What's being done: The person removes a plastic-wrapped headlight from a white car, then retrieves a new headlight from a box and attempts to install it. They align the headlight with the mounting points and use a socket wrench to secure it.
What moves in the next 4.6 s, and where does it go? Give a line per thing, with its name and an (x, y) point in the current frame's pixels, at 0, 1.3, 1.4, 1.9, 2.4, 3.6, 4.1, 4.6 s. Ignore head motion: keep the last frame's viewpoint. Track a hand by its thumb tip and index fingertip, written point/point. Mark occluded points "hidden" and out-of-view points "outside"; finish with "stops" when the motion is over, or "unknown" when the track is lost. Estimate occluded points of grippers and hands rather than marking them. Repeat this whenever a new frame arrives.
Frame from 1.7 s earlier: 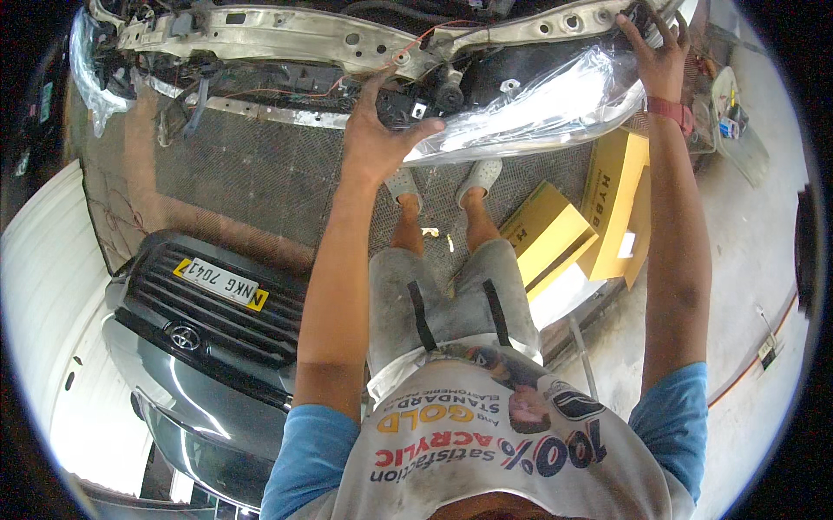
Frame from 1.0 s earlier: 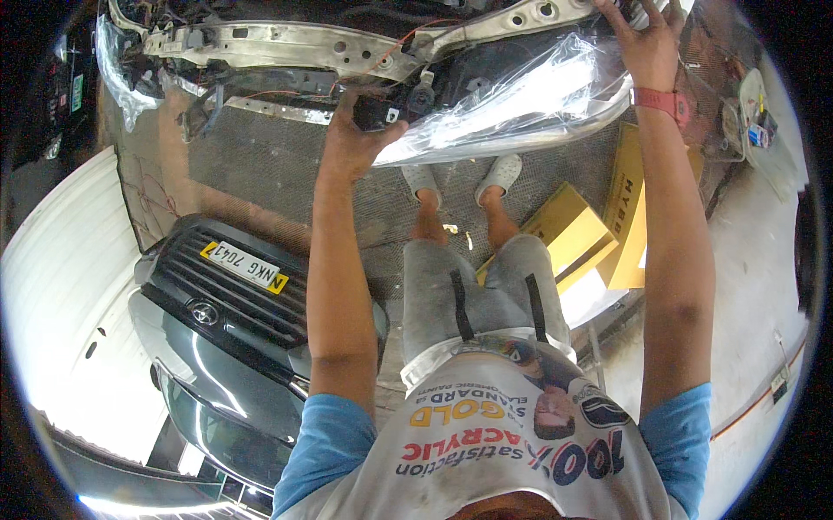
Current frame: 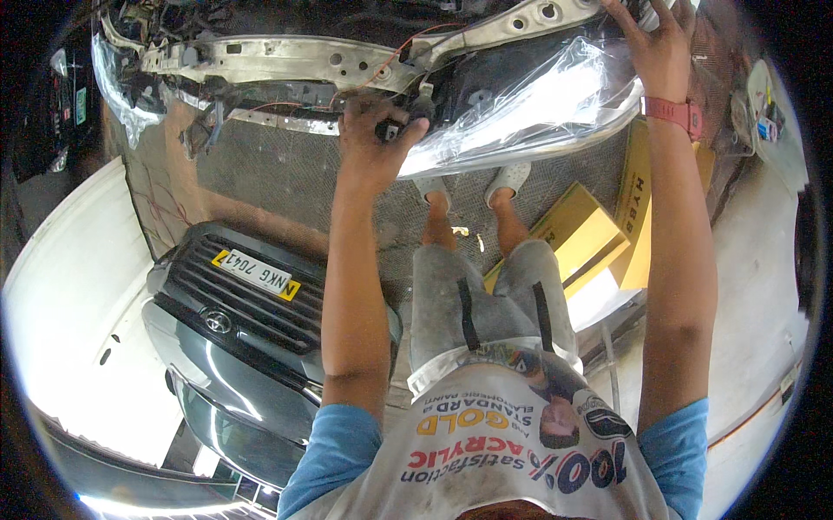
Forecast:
plastic-wrapped headlight: (521, 107) (552, 102) (549, 95) (551, 95) (547, 92) (557, 99) (557, 98) (552, 86)
left hand: (424, 131)/(398, 121) (400, 131)/(373, 118) (400, 126)/(375, 114) (399, 125)/(374, 115) (405, 124)/(390, 114) (418, 119)/(394, 122) (419, 122)/(383, 104) (407, 108)/(382, 109)
right hand: (611, 0)/outside (657, 91)/(623, 69) (655, 90)/(623, 69) (649, 94)/(618, 75) (651, 95)/(617, 77) (648, 96)/(617, 77) (646, 99)/(615, 80) (644, 96)/(603, 74)

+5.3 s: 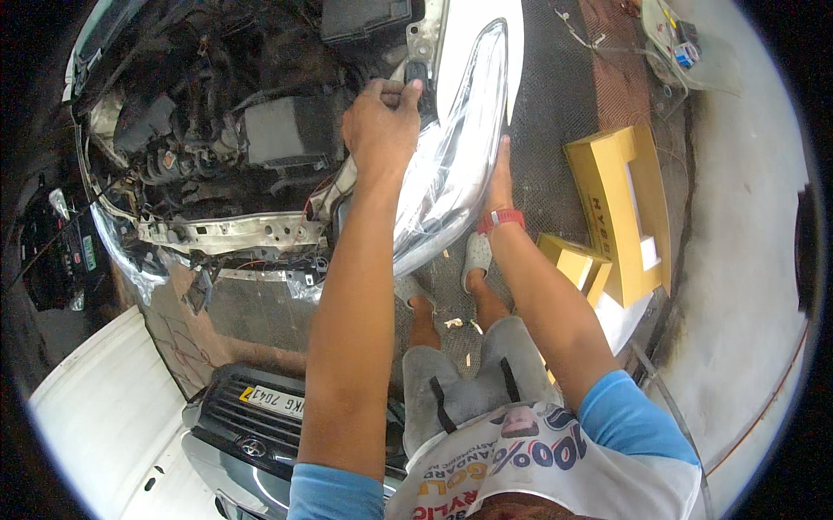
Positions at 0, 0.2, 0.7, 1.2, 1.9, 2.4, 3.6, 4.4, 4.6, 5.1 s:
plastic-wrapped headlight: (445, 166) (450, 165) (437, 190) (424, 202) (449, 307) (499, 294) (476, 215) stops
left hand: (416, 89)/(400, 95) (421, 85)/(404, 92) (327, 208)/(282, 208) (316, 282)/(322, 299) (345, 342)/(344, 345) (403, 302)/(408, 307) (459, 305)/(445, 300) (473, 272)/(448, 266) (476, 232)/(450, 239) (629, 8)/(602, 13)
right hand: (509, 137)/(472, 138) (510, 139)/(474, 142) (513, 146)/(479, 145) (519, 142)/(496, 140) (544, 279)/(532, 261) (561, 290)/(548, 282) (512, 273)/(518, 269) (618, 332)/(615, 327) (636, 276)/(629, 274) (686, 134)/(681, 143)

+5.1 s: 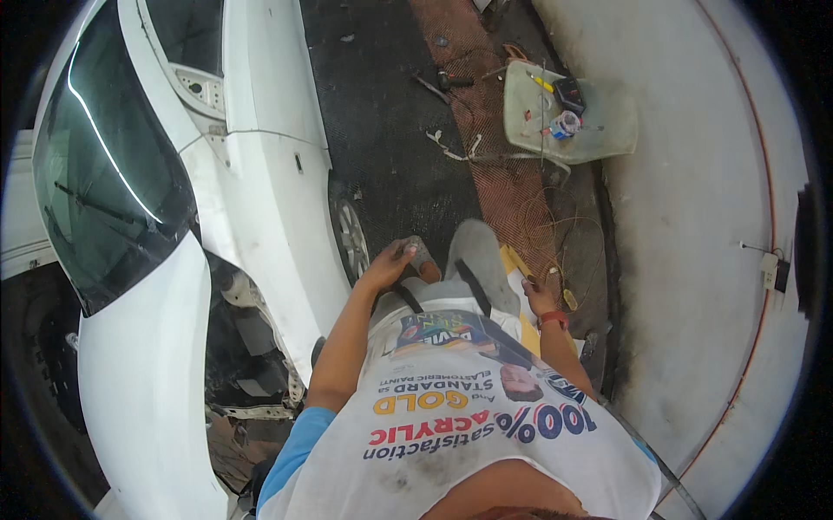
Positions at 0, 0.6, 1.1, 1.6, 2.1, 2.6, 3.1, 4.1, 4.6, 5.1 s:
black cordless drill: (452, 81) (452, 81) (449, 88) (452, 94) (442, 91) (381, 278) (315, 346) (295, 395) (298, 423) (290, 424)
left hand: (416, 249)/(407, 241) (485, 159)/(473, 153) (521, 121)/(514, 114) (510, 103)/(507, 110) (452, 187)/(444, 197) (492, 352)/(489, 342) (487, 323)/(493, 312) (467, 429)/(474, 418) (446, 445)/(451, 436) (411, 475)/(420, 468)
right hand: (524, 280)/(529, 277) (509, 154)/(512, 150) (463, 97)/(462, 83) (460, 108)/(457, 91) (451, 105)/(436, 103) (381, 301)/(389, 293) (321, 375)/(314, 363) (304, 419)/(301, 406) (304, 439)/(304, 431) (295, 438)/(296, 427)

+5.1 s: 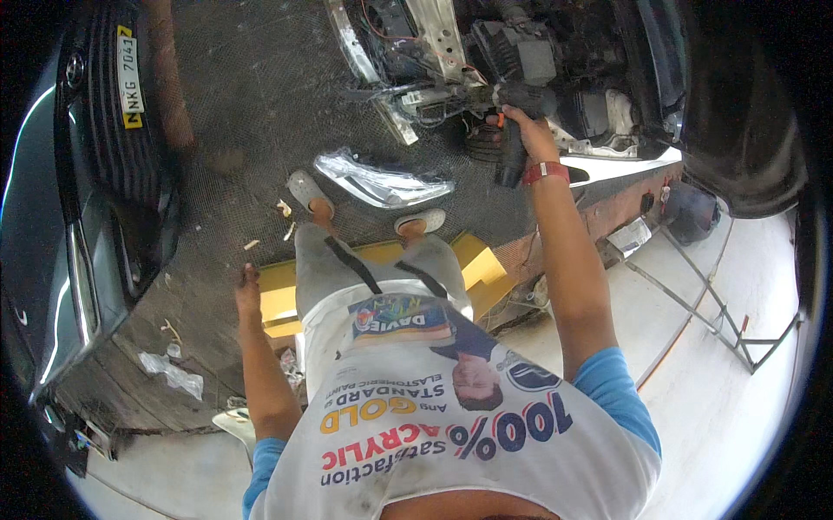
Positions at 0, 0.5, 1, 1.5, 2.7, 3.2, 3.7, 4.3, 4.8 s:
black cordless drill: (519, 107) (504, 98) (493, 94) (513, 129) (499, 127) (501, 128) (460, 280) (344, 355) (352, 362)
left hand: (249, 266)/(252, 270) (240, 256)/(239, 259) (240, 226)/(239, 229) (430, 103)/(431, 86) (457, 113)/(463, 104) (458, 113)/(465, 102) (407, 172)/(410, 165) (441, 103)/(433, 77) (416, 131)/(413, 110)
right hand: (506, 108)/(503, 109) (484, 103)/(488, 106) (477, 112)/(487, 106) (487, 135)/(496, 145) (473, 118)/(482, 124) (480, 118)/(486, 122) (442, 265)/(450, 266) (332, 352)/(347, 340) (344, 354)/(356, 349)

